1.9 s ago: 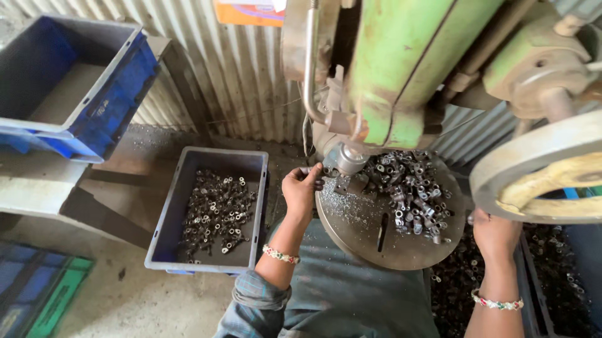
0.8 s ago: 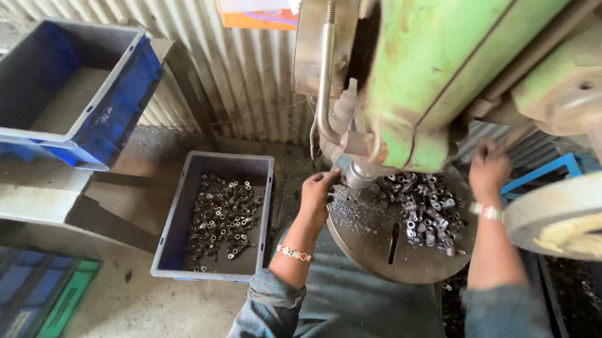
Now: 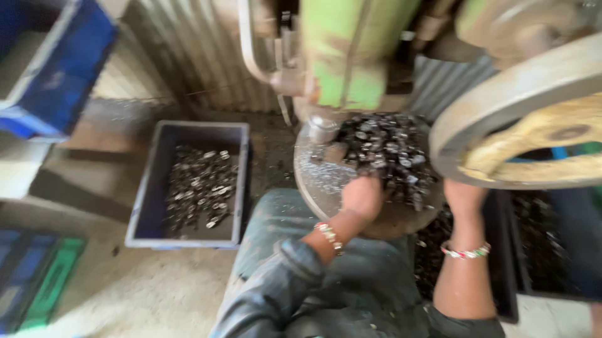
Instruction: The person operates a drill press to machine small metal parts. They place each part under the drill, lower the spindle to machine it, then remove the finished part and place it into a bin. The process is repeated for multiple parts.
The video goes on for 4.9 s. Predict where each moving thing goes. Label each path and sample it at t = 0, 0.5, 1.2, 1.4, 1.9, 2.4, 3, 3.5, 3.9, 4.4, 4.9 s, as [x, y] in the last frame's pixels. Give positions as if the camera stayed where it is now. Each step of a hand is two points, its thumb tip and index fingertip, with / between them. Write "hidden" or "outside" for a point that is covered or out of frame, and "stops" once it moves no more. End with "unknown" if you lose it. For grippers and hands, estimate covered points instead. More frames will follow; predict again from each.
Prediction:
drill press feed lever: [490, 127] [474, 150] [503, 122] [506, 125] [500, 98] [493, 105] [503, 107] [489, 95] [485, 100] [476, 118] [468, 136]
small dark metal part: hidden [313, 180] [308, 144] [308, 144] [314, 146] [300, 139] [305, 139] [314, 148] [314, 140] [307, 150] [311, 184]
left hand: [387, 183]/[374, 182] [322, 181]/[315, 173] [305, 140]/[308, 135] [304, 147]/[304, 141] [312, 142]/[314, 143] [297, 134]/[298, 133] [302, 130]/[297, 143] [314, 140]/[312, 152] [314, 128]/[312, 142] [306, 147]/[304, 159] [313, 175]/[316, 176]
right hand: [451, 158]/[473, 138] [453, 151]/[471, 143] [459, 151]/[471, 145] [461, 153]/[473, 144] [461, 97]/[469, 86] [458, 116]/[457, 114] [463, 155]/[460, 152] [450, 84]/[450, 78] [450, 106]/[448, 102] [468, 153]/[477, 168] [437, 148]/[446, 146]

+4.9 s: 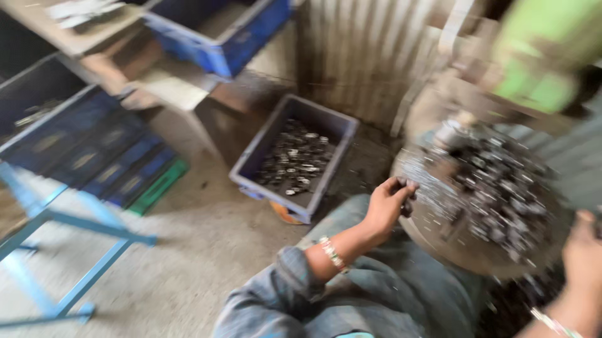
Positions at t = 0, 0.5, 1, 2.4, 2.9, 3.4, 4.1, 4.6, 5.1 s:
drill press feed lever: outside [601, 232] outside outside outside outside outside outside outside
left hand: [414, 187]/[415, 190] [463, 257]/[459, 238] [468, 242]/[460, 223] [424, 158]/[430, 149] [425, 157]/[428, 154] [428, 159]/[432, 155] [422, 141]/[410, 153] [429, 155]/[422, 165] [428, 142]/[422, 150]
right hand: [568, 219]/[581, 222] [556, 225]/outside [577, 226]/outside [596, 237]/outside outside outside outside outside outside

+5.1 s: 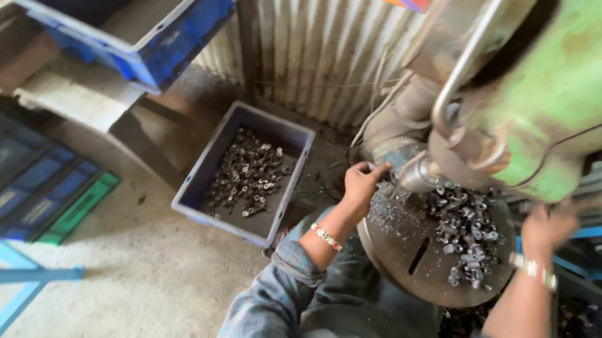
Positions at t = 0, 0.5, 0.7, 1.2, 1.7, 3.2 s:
drill press feed lever: [581, 205] [558, 254] [569, 241] [599, 202] hidden [596, 158]
small dark metal part: hidden hidden hidden hidden [366, 180] [381, 175]
left hand: [387, 161]/[381, 168] [373, 200]/[369, 196] [405, 228]/[413, 209] [403, 223]/[405, 209] [361, 172]/[363, 167] [384, 175]/[384, 170]
right hand: [548, 186]/[544, 185] [530, 242]/[543, 245] [526, 236]/[551, 234] [521, 236]/[541, 228] [527, 237]/[549, 234] [565, 127]/[574, 124]

